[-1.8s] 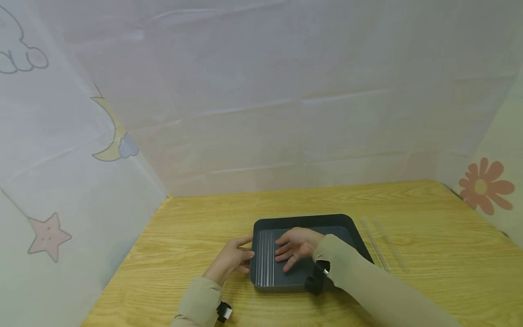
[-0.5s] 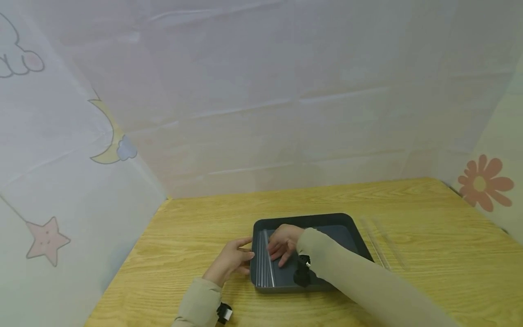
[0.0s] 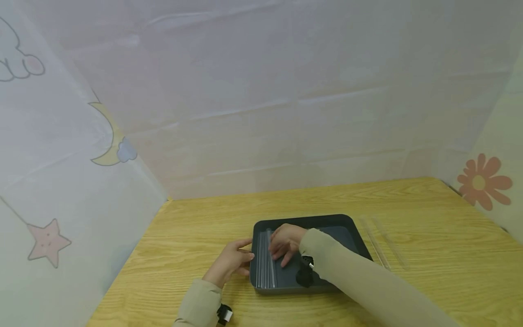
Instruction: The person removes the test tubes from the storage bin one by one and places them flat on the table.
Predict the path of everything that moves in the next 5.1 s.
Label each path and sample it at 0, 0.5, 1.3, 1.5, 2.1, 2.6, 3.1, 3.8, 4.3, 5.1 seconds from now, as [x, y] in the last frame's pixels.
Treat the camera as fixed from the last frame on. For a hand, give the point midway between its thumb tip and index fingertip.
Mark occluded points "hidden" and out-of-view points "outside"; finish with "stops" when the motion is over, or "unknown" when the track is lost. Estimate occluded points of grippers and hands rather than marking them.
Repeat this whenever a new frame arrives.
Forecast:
clear test tube: [270, 258] [290, 249] [311, 246] [314, 247] [327, 245] [337, 244] [344, 244] [358, 242] [366, 241] [378, 240]
right hand: [275, 247] [288, 236] [309, 228] [311, 228] [325, 226] [334, 225] [341, 224] [354, 222] [361, 220] [377, 221]

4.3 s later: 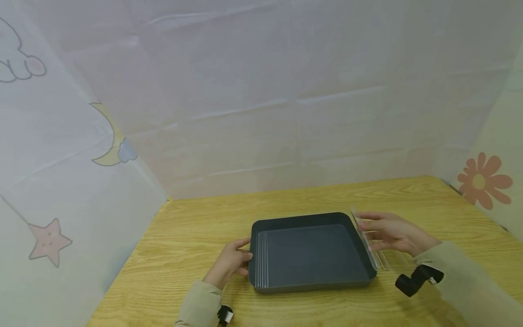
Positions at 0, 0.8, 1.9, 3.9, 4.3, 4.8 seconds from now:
clear test tube: [365, 241] [377, 239] [398, 241] [406, 244] stops
right hand: [360, 220] [376, 220] [396, 224] [404, 228] [406, 228] [404, 223]

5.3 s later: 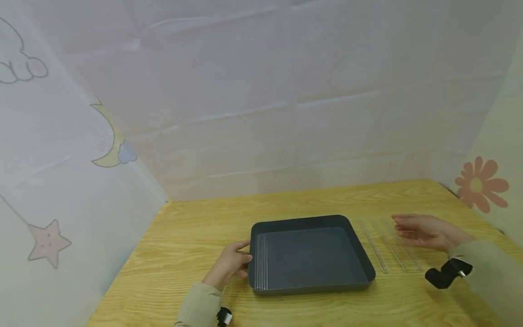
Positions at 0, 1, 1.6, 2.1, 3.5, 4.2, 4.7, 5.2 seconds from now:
right hand: [403, 219] [371, 217] [352, 217] [339, 218] [307, 224] [290, 235] [283, 238] [277, 242]

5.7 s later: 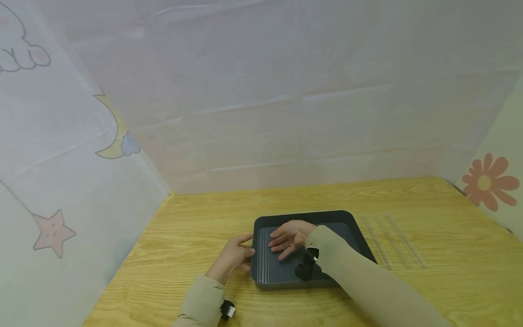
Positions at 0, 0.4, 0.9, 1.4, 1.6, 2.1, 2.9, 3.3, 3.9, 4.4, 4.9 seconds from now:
clear test tube: [266, 255] [266, 255] [264, 255] [265, 255] [268, 252] [284, 245] [305, 243] [316, 242] [326, 241] [334, 242] [341, 241]
right hand: [277, 237] [275, 239] [266, 242] [268, 238] [269, 234] [282, 226] [304, 221] [312, 219] [324, 218] [332, 218] [340, 217]

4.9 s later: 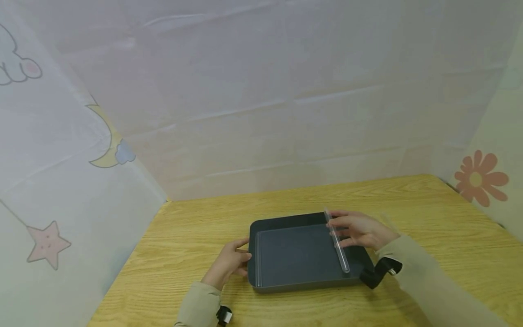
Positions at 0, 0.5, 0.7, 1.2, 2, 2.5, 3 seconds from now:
clear test tube: [337, 242] [347, 240] [350, 239] [356, 241] [369, 239] [378, 238] [389, 238]
right hand: [335, 218] [343, 216] [347, 215] [352, 217] [368, 216] [379, 216] [389, 216]

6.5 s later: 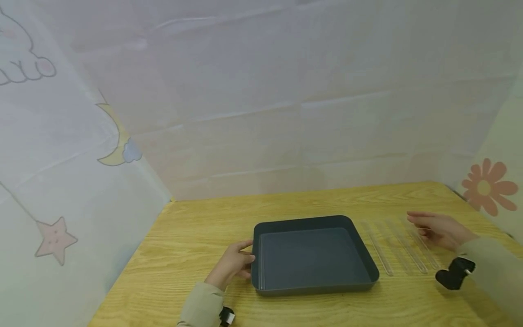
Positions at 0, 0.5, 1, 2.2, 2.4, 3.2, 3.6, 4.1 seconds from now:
right hand: [414, 215] [403, 214] [385, 211] [347, 212] [342, 214] [318, 220] [305, 225] [291, 236]

